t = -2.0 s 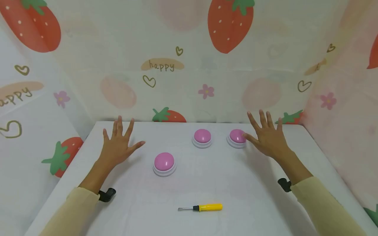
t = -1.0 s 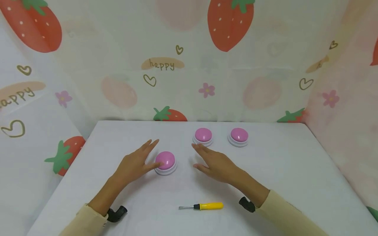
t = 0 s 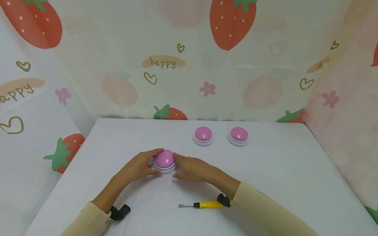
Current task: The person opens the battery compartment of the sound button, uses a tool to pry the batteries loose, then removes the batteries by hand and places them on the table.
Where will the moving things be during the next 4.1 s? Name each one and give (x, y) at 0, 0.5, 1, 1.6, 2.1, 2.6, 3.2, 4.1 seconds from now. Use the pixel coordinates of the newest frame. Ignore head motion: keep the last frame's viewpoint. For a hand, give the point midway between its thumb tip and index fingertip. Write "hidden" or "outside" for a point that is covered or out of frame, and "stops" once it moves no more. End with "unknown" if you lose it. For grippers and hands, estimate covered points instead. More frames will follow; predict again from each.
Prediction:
pink and white sound button: (165, 161) (166, 162) (172, 159) (186, 156) (190, 156) (192, 159) (195, 155) (195, 157)
left hand: (162, 159) (165, 157) (171, 154) (180, 156) (185, 153) (187, 153) (187, 153) (192, 155)
right hand: (172, 162) (172, 161) (178, 158) (191, 154) (196, 153) (197, 152) (201, 151) (199, 156)

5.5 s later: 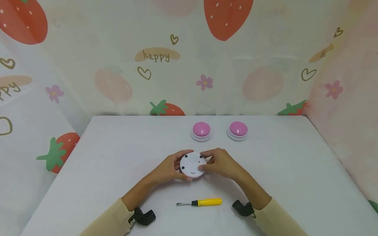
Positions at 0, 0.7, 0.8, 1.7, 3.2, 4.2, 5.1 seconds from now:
white battery cover: (193, 170) (191, 172) (191, 172) (191, 170) (188, 169) (229, 165) (269, 159)
right hand: (196, 158) (192, 168) (192, 170) (196, 172) (194, 167) (227, 163) (264, 159)

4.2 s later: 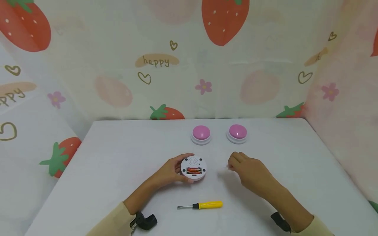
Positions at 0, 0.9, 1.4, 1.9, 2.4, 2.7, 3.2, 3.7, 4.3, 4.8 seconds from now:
white battery cover: (229, 167) (268, 160) (264, 163) stops
yellow-handled screwdriver: (202, 206) (202, 206) (202, 206) (202, 206) (202, 206) (202, 206) (202, 206) (202, 204) (202, 201) (210, 182)
right hand: (227, 165) (263, 160) (263, 162) (262, 162) (241, 164) (221, 177) (201, 195) (197, 202) (196, 199) (203, 181)

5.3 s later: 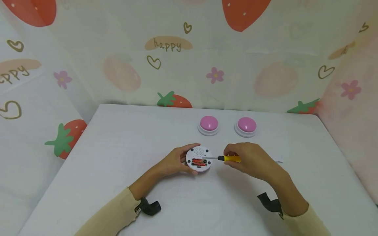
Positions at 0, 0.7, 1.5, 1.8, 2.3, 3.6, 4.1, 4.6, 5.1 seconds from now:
yellow-handled screwdriver: (227, 159) (225, 156) (225, 154) (225, 154) (229, 152) (219, 160) (211, 160) (214, 160) (222, 159)

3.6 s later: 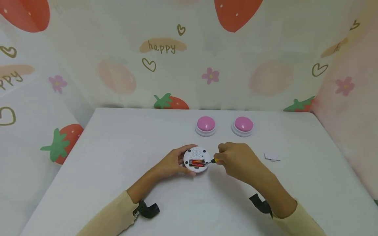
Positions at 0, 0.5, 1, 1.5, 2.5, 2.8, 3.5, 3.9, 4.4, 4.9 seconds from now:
yellow-handled screwdriver: (216, 160) (209, 161) (212, 160) (220, 159) (221, 160) (222, 160) (227, 165) (217, 178) (205, 191) (202, 198)
right hand: (213, 160) (211, 159) (211, 159) (215, 158) (215, 160) (216, 160) (221, 165) (212, 177) (202, 190) (200, 196)

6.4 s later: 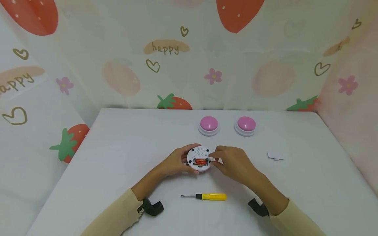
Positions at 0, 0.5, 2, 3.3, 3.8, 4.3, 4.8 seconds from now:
red battery: (200, 160) (200, 160) (221, 150) (247, 143) (249, 145) stops
right hand: (207, 159) (204, 158) (223, 150) (245, 142) (248, 143) stops

